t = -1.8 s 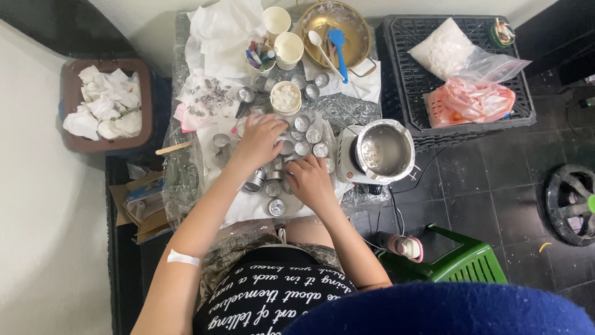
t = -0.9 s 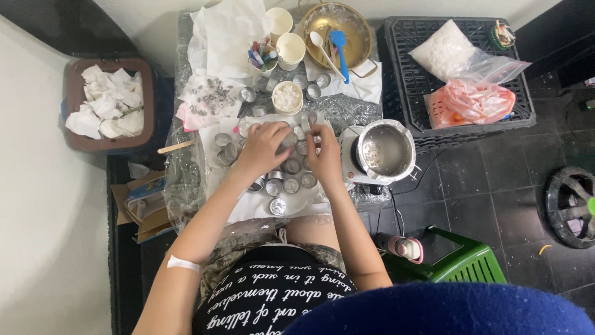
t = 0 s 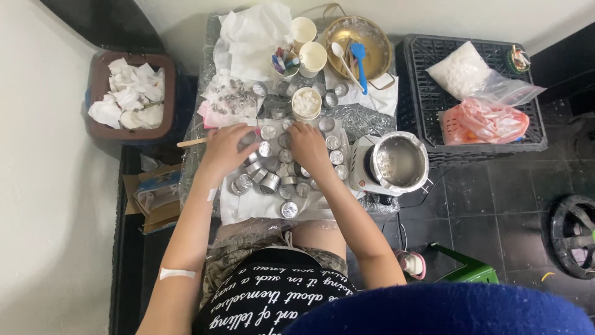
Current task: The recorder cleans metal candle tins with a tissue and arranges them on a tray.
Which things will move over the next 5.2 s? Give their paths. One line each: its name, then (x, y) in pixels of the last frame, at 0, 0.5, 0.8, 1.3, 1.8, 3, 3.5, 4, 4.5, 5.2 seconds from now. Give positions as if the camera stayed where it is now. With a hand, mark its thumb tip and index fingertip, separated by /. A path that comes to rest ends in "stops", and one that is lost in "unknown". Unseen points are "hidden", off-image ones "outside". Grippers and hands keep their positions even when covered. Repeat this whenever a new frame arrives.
left hand: (258, 147)/(253, 128) (257, 146)/(256, 126) (246, 148)/(238, 128) (246, 152)/(242, 143) (244, 155)/(238, 149) (253, 177)/(253, 160) (253, 182)/(252, 160) (255, 183)/(258, 161) (244, 171)/(243, 155) (277, 199)/(274, 179)
right hand: (294, 139)/(289, 130) (289, 133)/(289, 126) (270, 139)/(261, 126) (273, 143)/(268, 133) (269, 163)/(269, 146) (278, 154)/(272, 143) (276, 160)/(273, 150) (278, 173)/(274, 167) (289, 179)/(287, 170) (298, 167)/(296, 161)

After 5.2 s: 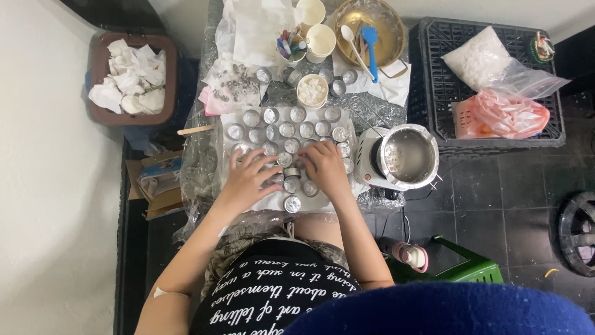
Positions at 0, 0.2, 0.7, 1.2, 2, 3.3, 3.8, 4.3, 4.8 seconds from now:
shiny metal candle tin: (292, 204) (292, 204) (292, 204) (290, 200) (288, 195) (284, 186) stops
left hand: (282, 191)/(279, 171) (278, 183)/(275, 174) (278, 177)/(277, 168) (293, 212)/(291, 199) (281, 193)/(280, 186) (285, 195)/(279, 182) (273, 179)/(272, 161) (257, 179)/(257, 166) (255, 172)/(253, 165)
right hand: (303, 160)/(301, 154) (303, 158)/(300, 148) (298, 170)/(300, 164) (299, 181)/(298, 175) (291, 206)/(288, 186) (296, 166)/(294, 157) (307, 164)/(303, 160) (278, 171)/(277, 159) (280, 163)/(283, 158)

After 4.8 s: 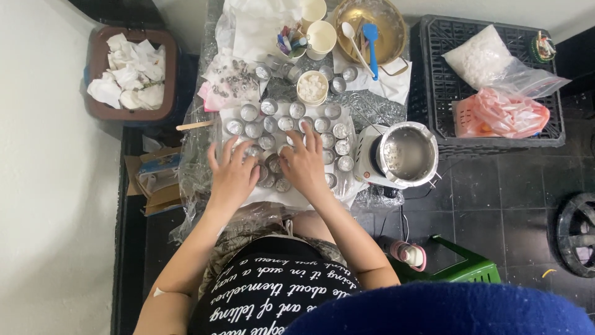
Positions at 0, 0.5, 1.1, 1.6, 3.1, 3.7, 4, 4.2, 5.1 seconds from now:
metal candle tin: (249, 113) (249, 113) (249, 113) (249, 113) hidden (241, 107) (250, 84) (256, 69) (255, 66)
metal candle tin: (297, 110) (297, 110) (297, 110) (297, 110) hidden (297, 107) (290, 100) hidden hidden
left hand: (257, 169)/(254, 161) (257, 148)/(255, 146) (280, 129)/(279, 126) (278, 133)/(276, 110) (275, 123)/(273, 99) (240, 115)/(241, 111) (244, 97)/(246, 85) (254, 97)/(259, 81) (244, 159)/(241, 142)
right hand: (282, 160)/(284, 155) (282, 154)/(285, 148) (299, 155)/(297, 149) (296, 135)/(294, 120) (334, 110)/(336, 99) (305, 122)/(297, 109) (297, 119)/(293, 100) (292, 117)/(287, 91) (273, 128)/(270, 120)

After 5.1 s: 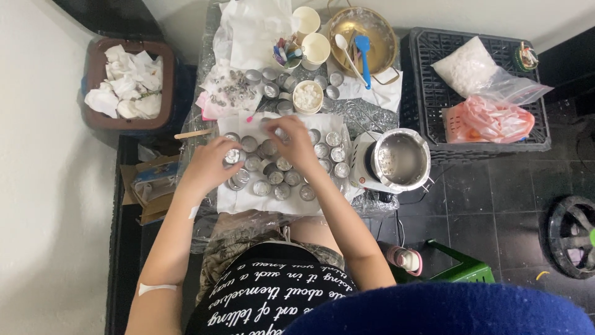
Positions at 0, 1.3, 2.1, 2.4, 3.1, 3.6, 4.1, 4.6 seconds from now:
metal candle tin: hidden hidden (262, 117) (290, 125) (298, 129) stops
left hand: (242, 165)/(240, 149) (248, 164)/(235, 145) (245, 182)/(224, 157) (240, 187)/(226, 159) (240, 179)/(237, 161) (253, 183)/(251, 162) (260, 177)/(251, 156) (259, 169)/(250, 141)
right hand: (272, 135)/(268, 127) (275, 153)/(275, 132) (266, 128)/(261, 115) (287, 136)/(291, 112) (273, 172)/(271, 148) (278, 161)/(266, 142) (277, 159)/(262, 140) (276, 151)/(281, 128)

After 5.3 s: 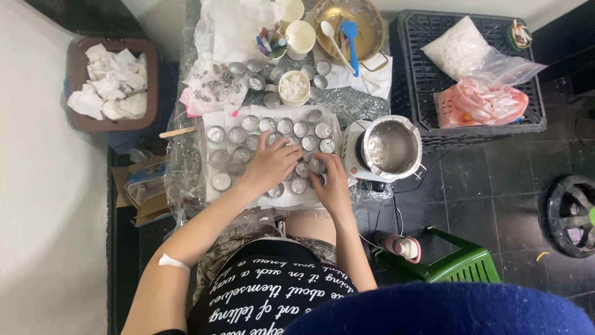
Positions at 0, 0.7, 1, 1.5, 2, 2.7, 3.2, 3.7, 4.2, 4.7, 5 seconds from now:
metal candle tin: (317, 165) (316, 150) hidden hidden hidden hidden hidden hidden hidden hidden hidden
left hand: (295, 164)/(300, 154) (227, 108)/(228, 106) (228, 112)/(229, 110) (226, 118)/(222, 113) (230, 176)/(230, 166) (237, 169)/(239, 163) (215, 164)/(216, 153) (223, 153)/(208, 127) (236, 151)/(224, 125) (280, 148)/(274, 127) (312, 156)/(324, 126)
right hand: (311, 172)/(317, 155) (306, 160)/(313, 139) (297, 164)/(294, 141) (291, 171)/(288, 151) (294, 159)/(291, 148) (291, 152)/(292, 148) (297, 150)/(292, 144) (317, 150)/(323, 124) (322, 143)/(324, 120) (321, 139)/(330, 121) (326, 145)/(325, 135)

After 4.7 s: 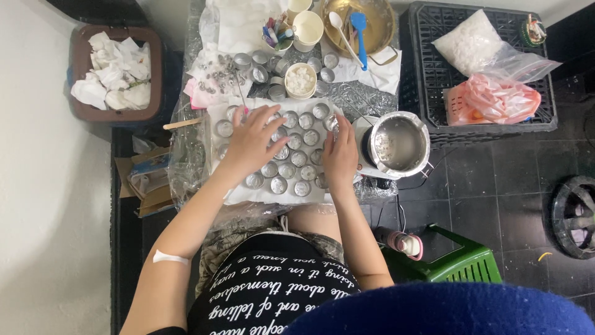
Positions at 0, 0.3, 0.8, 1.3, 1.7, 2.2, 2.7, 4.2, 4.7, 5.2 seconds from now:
pink-handled needle tool: (244, 106) (244, 106) (244, 106) (244, 106) (244, 106) (244, 106) (248, 107) hidden (257, 67) hidden
metal candle tin: (234, 114) (234, 114) (234, 114) (234, 114) (234, 114) (234, 114) (238, 117) hidden (235, 98) hidden
left hand: (287, 141)/(282, 120) (320, 150)/(333, 120) (321, 134)/(333, 114) (326, 139)/(334, 120) (323, 129)/(328, 119) (305, 130)/(314, 117) (233, 124)/(235, 113) (282, 97)/(283, 74) (305, 135)/(306, 93) (349, 89)/(351, 72)
right hand: (329, 134)/(339, 116) (334, 140)/(333, 130) (332, 146)/(335, 131) (341, 144)/(342, 132) (345, 147)/(344, 140) (343, 146)/(340, 137) (255, 104)/(258, 102) (318, 98)/(279, 94) (309, 103)/(296, 82) (441, 78)/(436, 72)

